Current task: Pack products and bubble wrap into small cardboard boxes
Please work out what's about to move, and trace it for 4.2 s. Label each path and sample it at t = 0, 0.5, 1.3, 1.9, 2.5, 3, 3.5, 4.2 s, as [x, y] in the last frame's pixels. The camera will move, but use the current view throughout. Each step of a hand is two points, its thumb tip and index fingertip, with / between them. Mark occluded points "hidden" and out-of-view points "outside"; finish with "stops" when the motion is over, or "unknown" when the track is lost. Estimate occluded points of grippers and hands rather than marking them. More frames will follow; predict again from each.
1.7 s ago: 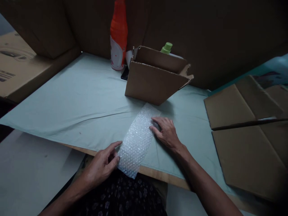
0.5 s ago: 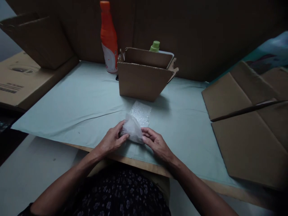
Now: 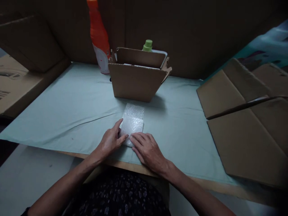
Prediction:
bubble wrap sheet: [132, 124] [129, 129] [129, 124] [137, 133] [148, 140] [141, 62] [154, 83] [174, 115]
left hand: [125, 134]/[123, 119] [121, 139]/[124, 125] [119, 122]/[117, 112] [129, 140]/[133, 133] [129, 111]/[129, 98] [125, 72]/[125, 70] [125, 70]/[125, 68] [116, 73]/[105, 59]
right hand: [134, 147]/[129, 140] [136, 142]/[132, 135] [130, 129]/[127, 124] [135, 140]/[132, 121] [149, 127]/[146, 127] [132, 45]/[136, 46] unknown

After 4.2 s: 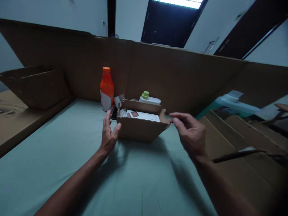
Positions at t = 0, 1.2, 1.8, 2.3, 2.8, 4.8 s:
small cardboard box with white carton: [141, 121] [163, 164] [190, 156] [197, 155] [208, 137] [198, 133]
small cardboard box with red pouches: [36, 88] hidden hidden hidden hidden [80, 137]
left hand: [122, 122]/[113, 109] [144, 198]/[129, 164] outside/[191, 210] [177, 181]/[172, 160] [192, 159]/[186, 141] [30, 156]/[34, 160]
right hand: [165, 113]/[162, 111] [183, 180]/[182, 167] [205, 158]/[203, 146] [195, 187]/[192, 172] [200, 168]/[204, 159] [128, 179]/[126, 163]

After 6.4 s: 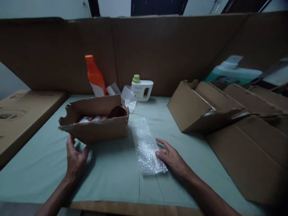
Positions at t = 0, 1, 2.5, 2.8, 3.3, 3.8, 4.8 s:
bubble wrap sheet: [147, 147] [142, 165] [134, 162] [134, 161] [139, 178] [131, 110] [94, 115]
left hand: [90, 145]/[74, 134] [131, 168]/[131, 156] [127, 168]/[126, 155] [126, 166]/[125, 151] [127, 173]/[130, 155] [86, 141]/[91, 136] [85, 136]/[90, 132]
right hand: [155, 150]/[154, 139] [154, 198]/[147, 187] [141, 165]/[137, 160] [141, 158]/[137, 152] [146, 174]/[141, 173] [126, 111]/[123, 110] [100, 115]/[102, 113]

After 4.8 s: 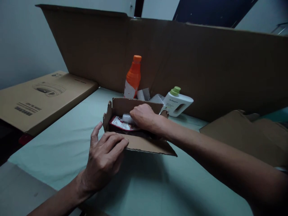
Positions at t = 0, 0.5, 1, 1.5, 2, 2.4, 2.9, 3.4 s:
small cardboard box with red pouches: [136, 129] [137, 127] [190, 150] [158, 168] outside outside outside outside
left hand: [123, 143]/[129, 141] [106, 139]/[98, 119] [149, 162]/[144, 138] [132, 174]/[122, 160] outside/[236, 195] outside/[251, 215] outside outside/[168, 206]
right hand: [132, 119]/[133, 118] [178, 132]/[176, 126] [197, 171]/[196, 175] [186, 204]/[186, 177] outside outside outside outside

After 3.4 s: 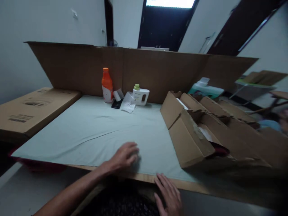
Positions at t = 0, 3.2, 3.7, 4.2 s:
bubble wrap sheet: [205, 134] [132, 134] stops
left hand: [134, 155]/[137, 149] [135, 126]/[133, 128] stops
right hand: [159, 191]/[154, 178] [175, 113]/[177, 115] unknown

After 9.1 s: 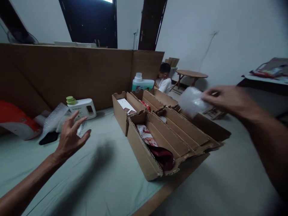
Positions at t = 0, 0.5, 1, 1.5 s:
folded bubble wrap piece: [194, 101] [93, 156] [58, 116] [47, 122]
folded bubble wrap piece: [163, 119] [150, 133] [132, 152] [106, 180]
left hand: [91, 130]/[89, 119] [92, 148]/[92, 135] [50, 113]/[41, 107] [50, 131]/[51, 121]
right hand: [197, 97]/[199, 101] [164, 114]/[162, 115] unknown

